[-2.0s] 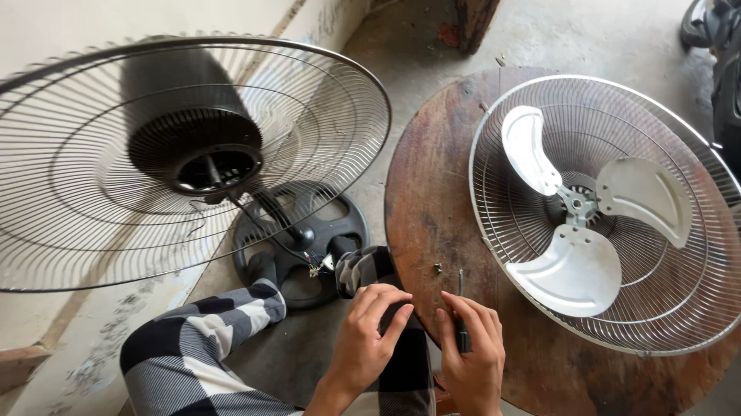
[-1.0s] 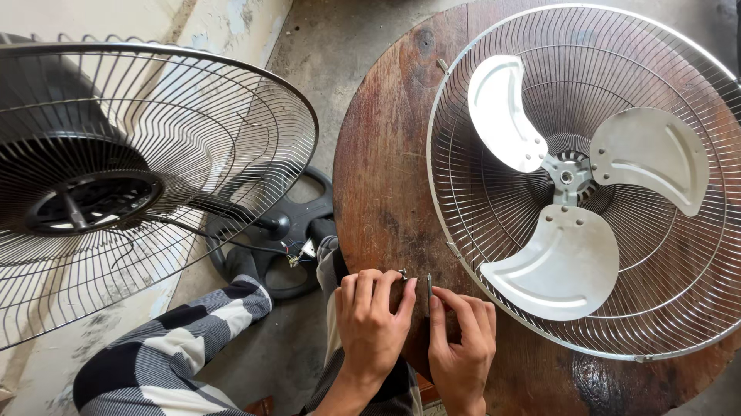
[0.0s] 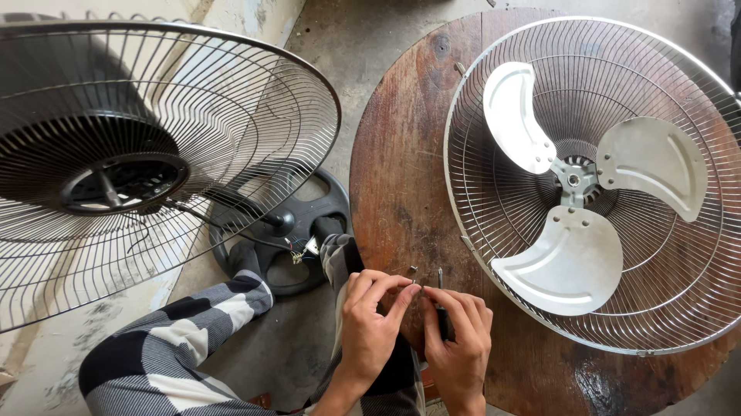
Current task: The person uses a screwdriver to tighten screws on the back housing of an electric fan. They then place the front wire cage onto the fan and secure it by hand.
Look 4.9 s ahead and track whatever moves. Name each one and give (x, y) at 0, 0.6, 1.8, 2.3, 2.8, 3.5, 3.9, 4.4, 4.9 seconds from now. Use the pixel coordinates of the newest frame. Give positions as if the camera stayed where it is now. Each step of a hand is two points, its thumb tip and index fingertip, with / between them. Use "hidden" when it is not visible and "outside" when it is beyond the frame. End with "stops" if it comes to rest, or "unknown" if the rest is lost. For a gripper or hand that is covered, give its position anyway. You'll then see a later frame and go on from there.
small metal screw: (415, 283) (358, 298) (168, 184) hidden hidden hidden hidden hidden hidden
rear wire fan cage with dark rim: (122, 180) (122, 180) (160, 181) (172, 196) (169, 194) (159, 192) (155, 191) (129, 157) (124, 153)
left hand: (416, 289)/(407, 284) (351, 302)/(350, 294) (97, 205)/(79, 193) (112, 209)/(90, 196) (112, 207)/(70, 204) (93, 205)/(42, 207) (87, 202)/(18, 212) (49, 176)/outside (46, 167)/outside
right hand: (425, 304)/(429, 289) (355, 311)/(359, 300) (155, 190)/(150, 175) (159, 190)/(152, 177) (157, 185)/(156, 178) (148, 183)/(154, 178) (136, 181)/(143, 174) (105, 157)/(118, 152) (104, 152)/(115, 147)

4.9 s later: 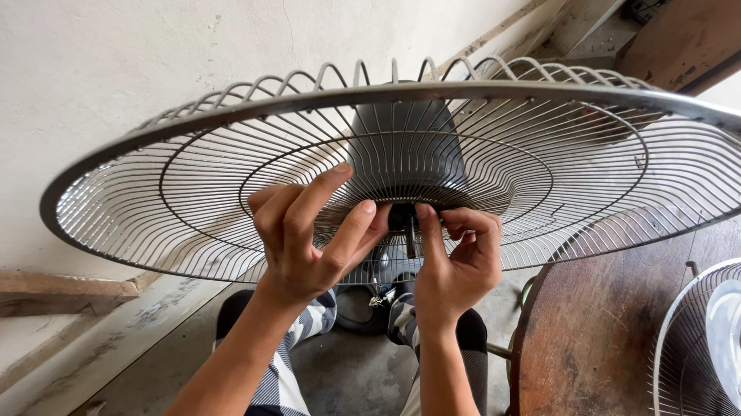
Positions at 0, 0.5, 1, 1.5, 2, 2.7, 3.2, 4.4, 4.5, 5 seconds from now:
rear wire fan cage with dark rim: (394, 191) (393, 193) (396, 188) (397, 184) (401, 185) (399, 175) (406, 175) (421, 188) stops
left hand: (387, 205)/(367, 207) (386, 212)/(356, 200) (392, 214)/(352, 184) (396, 211)/(359, 186) (396, 212)/(380, 182) (405, 203)/(364, 183) (409, 206)/(363, 185) (418, 211)/(395, 185) stops
right hand: (427, 210)/(444, 215) (421, 208)/(441, 214) (418, 206)/(439, 205) (420, 206)/(435, 207) (422, 208)/(437, 209) (417, 203)/(430, 196) (421, 207)/(418, 206) (436, 212)/(445, 205) (437, 213)/(447, 205) (434, 209)/(444, 210)

